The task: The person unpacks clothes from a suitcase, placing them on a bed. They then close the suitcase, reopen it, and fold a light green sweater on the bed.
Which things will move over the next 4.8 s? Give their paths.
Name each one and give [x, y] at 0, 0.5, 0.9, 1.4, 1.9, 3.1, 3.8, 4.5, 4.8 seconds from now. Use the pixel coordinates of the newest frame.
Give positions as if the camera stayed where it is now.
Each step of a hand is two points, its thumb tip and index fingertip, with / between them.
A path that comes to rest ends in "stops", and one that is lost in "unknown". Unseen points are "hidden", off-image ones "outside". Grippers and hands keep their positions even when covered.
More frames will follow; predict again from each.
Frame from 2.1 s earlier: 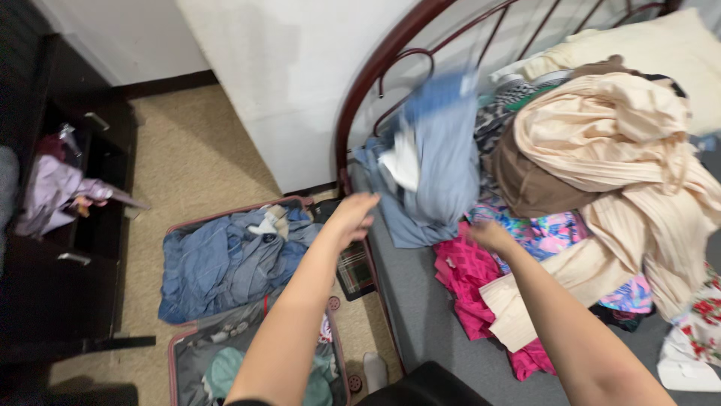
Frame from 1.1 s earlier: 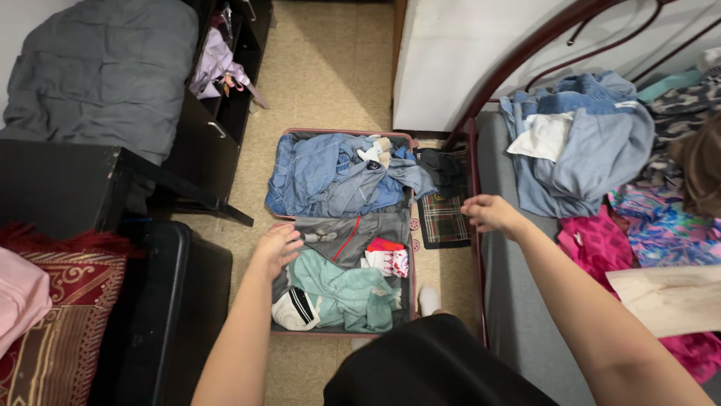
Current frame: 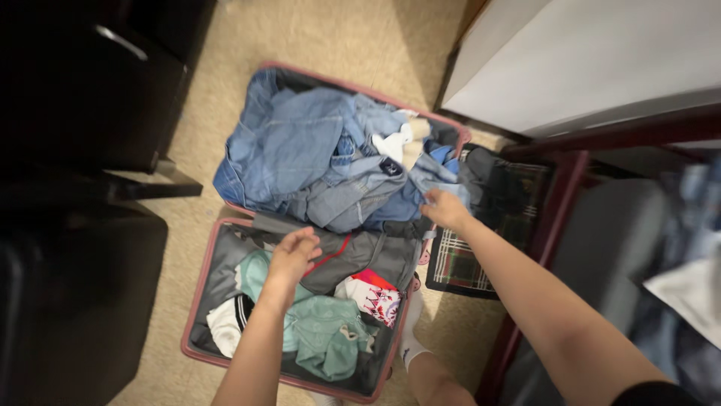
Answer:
grey-blue denim garment: [315, 164] [325, 157] [333, 172] [356, 190] outside outside outside outside outside
left hand: [312, 239]/[312, 232] [318, 217]/[316, 210] [328, 212]/[322, 201] [328, 243]/[313, 210] outside unknown
right hand: [422, 210]/[428, 197] [390, 168]/[413, 159] [365, 194]/[370, 189] [389, 223]/[408, 208] outside outside unknown

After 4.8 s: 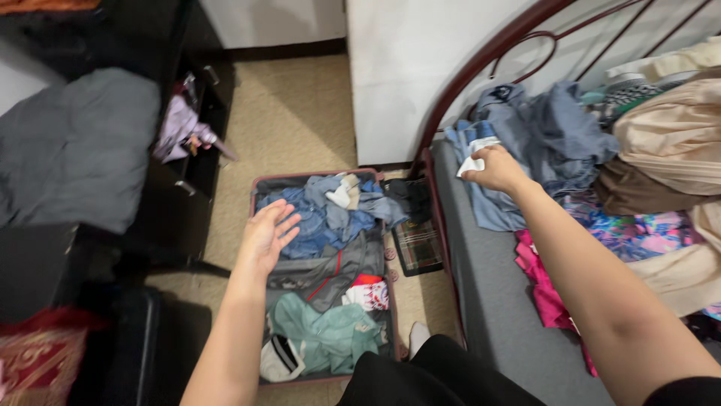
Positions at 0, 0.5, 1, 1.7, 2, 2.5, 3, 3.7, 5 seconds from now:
bundle of blue denim clothes: [321, 212] [321, 212] [321, 212] [321, 212] [321, 212] [299, 149] [299, 156] [263, 155] [551, 75]
left hand: [280, 207]/[284, 201] [227, 262]/[235, 258] [244, 245]/[249, 243] [302, 200]/[299, 198] [310, 201]/[309, 199] [316, 204]/[310, 205] [326, 193]/[321, 193] [328, 238]/[278, 195] [498, 104]/[486, 94]
right hand: [465, 177]/[475, 156] [393, 224]/[400, 206] [379, 196]/[385, 185] [364, 185]/[367, 178] [347, 178]/[344, 169] [336, 169]/[345, 171] [334, 181]/[344, 197] [322, 179]/[320, 175] [539, 72]/[568, 42]

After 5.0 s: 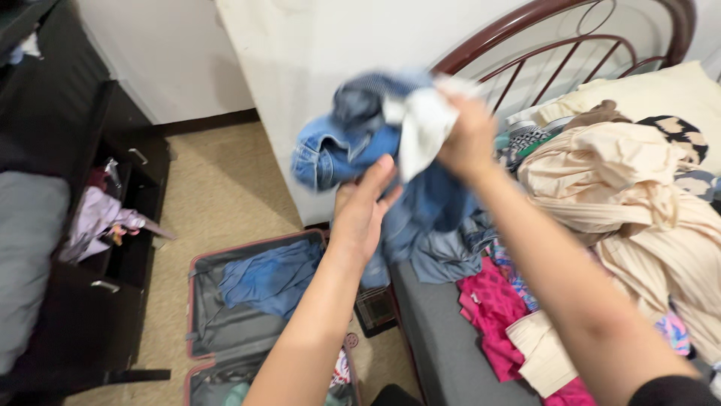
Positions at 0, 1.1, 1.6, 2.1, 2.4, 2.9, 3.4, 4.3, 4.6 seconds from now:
bundle of blue denim clothes: [389, 147] [469, 131] stops
blue shirt: [270, 280] [270, 280] [270, 280] [270, 280] [270, 280] [270, 280] [254, 250] [268, 287] [264, 278]
left hand: [382, 166]/[374, 153] [281, 241]/[286, 237] [183, 328]/[190, 323] [172, 327]/[178, 323] [219, 282]/[223, 283] [249, 261]/[245, 262] [260, 278]/[248, 275] [270, 292]/[269, 282] [240, 266]/[242, 254]
right hand: [422, 124]/[438, 91] [400, 209]/[397, 184] [327, 258]/[327, 238] [316, 258]/[320, 243] [321, 252]/[322, 240] [319, 264]/[319, 256] [299, 262]/[309, 263] [278, 239]/[277, 228] [289, 298]/[263, 319]

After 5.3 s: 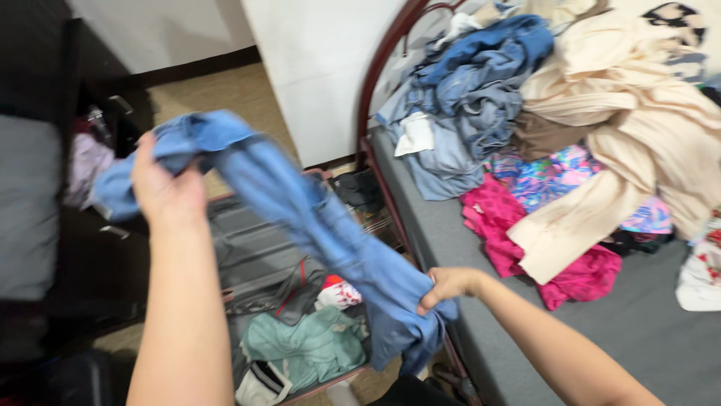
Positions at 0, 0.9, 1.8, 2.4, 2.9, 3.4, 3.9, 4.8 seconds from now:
blue shirt: [304, 214] [497, 86] [543, 79] stops
mint green sweater with white black-striped top: [302, 347] [302, 347] [302, 347] [302, 347] [302, 347] [287, 289] [289, 297] [247, 257]
white floral top with red garment: [338, 293] [338, 293] [338, 293] [338, 293] [338, 293] [337, 238] [328, 249] [329, 245]
left hand: [151, 139]/[160, 131] [440, 213]/[435, 192] [281, 313]/[274, 309] [253, 321]/[250, 319] [271, 295]/[267, 288] [277, 281]/[270, 272] [266, 307]/[258, 304] [235, 244]/[226, 244]
right hand: [425, 313]/[417, 306] [565, 50]/[582, 30] [381, 249]/[384, 248] [336, 277]/[340, 273] [335, 248]/[333, 244] [314, 243]/[313, 233] [310, 247]/[312, 242] [332, 219]/[334, 214]

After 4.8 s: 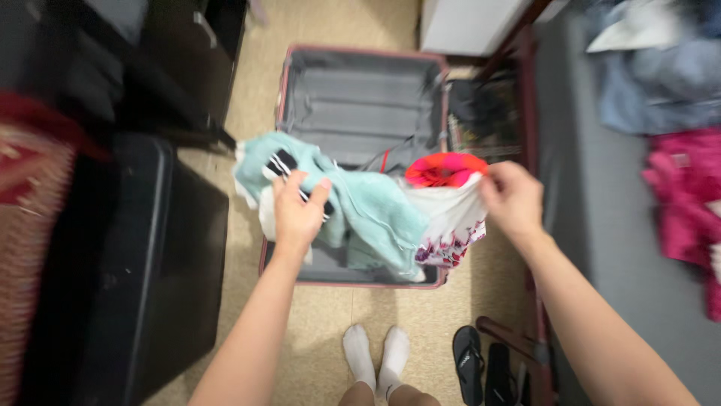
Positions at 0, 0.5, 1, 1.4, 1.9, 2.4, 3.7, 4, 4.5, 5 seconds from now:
mint green sweater with white black-striped top: [338, 203] [518, 267] outside outside outside outside hidden hidden hidden hidden
white floral top with red garment: [445, 209] [599, 263] [638, 168] outside [618, 247] [551, 94] stops
left hand: [328, 182]/[314, 177] [517, 177]/[474, 140] outside outside outside outside/[720, 80] [328, 305]/[320, 299] [311, 298]/[308, 295] [330, 277]/[324, 276] [323, 238]/[314, 235]
right hand: [482, 179]/[485, 171] outside outside outside unknown

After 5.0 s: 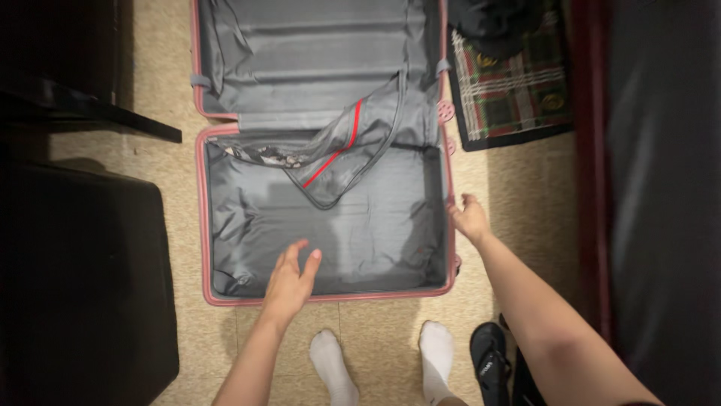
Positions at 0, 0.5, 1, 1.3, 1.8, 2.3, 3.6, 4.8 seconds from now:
pink and white suitcase: [324, 135] [329, 120] [338, 136] [340, 158] [372, 152] [281, 154] [315, 143] [310, 140]
left hand: [316, 254]/[302, 242] [392, 253]/[365, 216] [431, 257]/[433, 245] [431, 288]/[438, 266] [395, 395]/[405, 349] [269, 334]/[277, 338] [272, 261]/[279, 251] [276, 259]/[284, 248]
right hand: [450, 203]/[465, 194] [449, 202]/[458, 200] [438, 199]/[443, 208] [501, 196]/[494, 208] [447, 235]/[499, 172] [302, 330]/[322, 238] [509, 163]/[528, 166] [405, 171]/[415, 161]

